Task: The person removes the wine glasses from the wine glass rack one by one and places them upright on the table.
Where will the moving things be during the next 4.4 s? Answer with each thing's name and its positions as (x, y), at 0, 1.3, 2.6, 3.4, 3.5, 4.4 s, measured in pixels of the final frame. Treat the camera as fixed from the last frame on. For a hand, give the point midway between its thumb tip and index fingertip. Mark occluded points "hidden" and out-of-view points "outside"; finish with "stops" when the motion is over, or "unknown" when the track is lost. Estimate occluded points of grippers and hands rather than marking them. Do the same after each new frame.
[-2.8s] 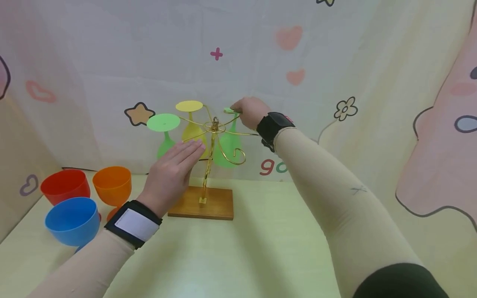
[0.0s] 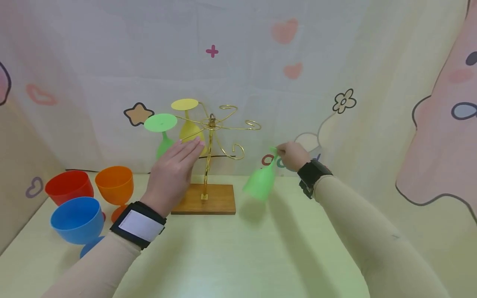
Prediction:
green plastic wine glass: (263, 178) (231, 195) hidden (148, 214) (142, 215) (120, 219)
left hand: (205, 151) (228, 211) unknown
right hand: (279, 155) (243, 200) (243, 188) unknown

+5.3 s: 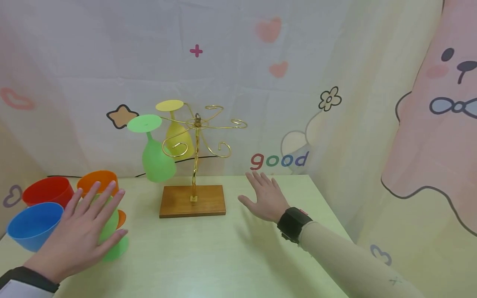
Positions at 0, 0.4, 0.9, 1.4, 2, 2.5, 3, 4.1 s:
left hand: (137, 208) (142, 209) (143, 211) (142, 211) (138, 213) (139, 211) (152, 161) (158, 130)

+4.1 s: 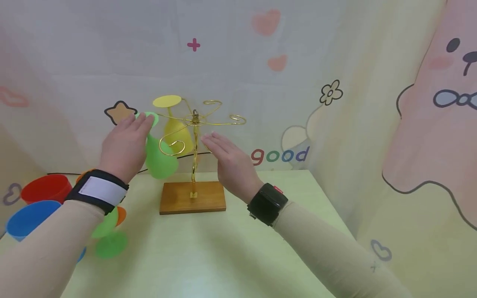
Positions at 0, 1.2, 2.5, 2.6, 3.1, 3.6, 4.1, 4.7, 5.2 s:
green plastic wine glass: (157, 151) (159, 153) (172, 153) (171, 153) (164, 159) (156, 164) (167, 193) (209, 226) (202, 215)
left hand: (155, 127) (159, 126) (179, 128) (178, 128) (167, 131) (154, 135) (164, 158) (191, 192) (196, 213)
right hand: (217, 147) (219, 148) (215, 148) (216, 148) (216, 148) (216, 149) (217, 150) (234, 162) (232, 178)

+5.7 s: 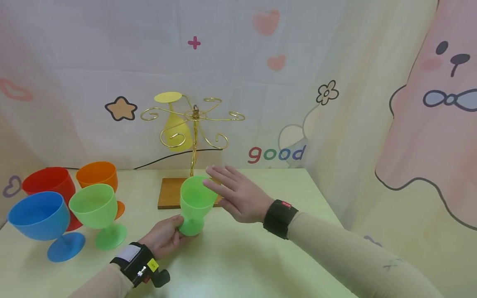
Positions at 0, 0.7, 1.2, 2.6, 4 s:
green plastic wine glass: (196, 205) (194, 205) (194, 204) (260, 180) (286, 181)
left hand: (194, 211) (197, 212) (197, 211) (191, 199) unknown
right hand: (217, 189) (207, 203) (208, 205) (264, 177) (287, 174)

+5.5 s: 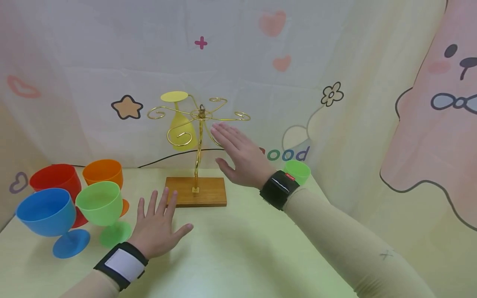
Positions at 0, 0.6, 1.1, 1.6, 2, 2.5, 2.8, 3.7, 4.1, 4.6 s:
yellow plastic wine glass: (180, 125) (180, 125) (180, 125) (180, 125) (180, 125) (180, 126) (179, 126) (179, 132) (159, 143) (158, 160)
right hand: (219, 146) (222, 142) (222, 143) (221, 142) (223, 143) (225, 143) (225, 143) (225, 143) (226, 145) (229, 145)

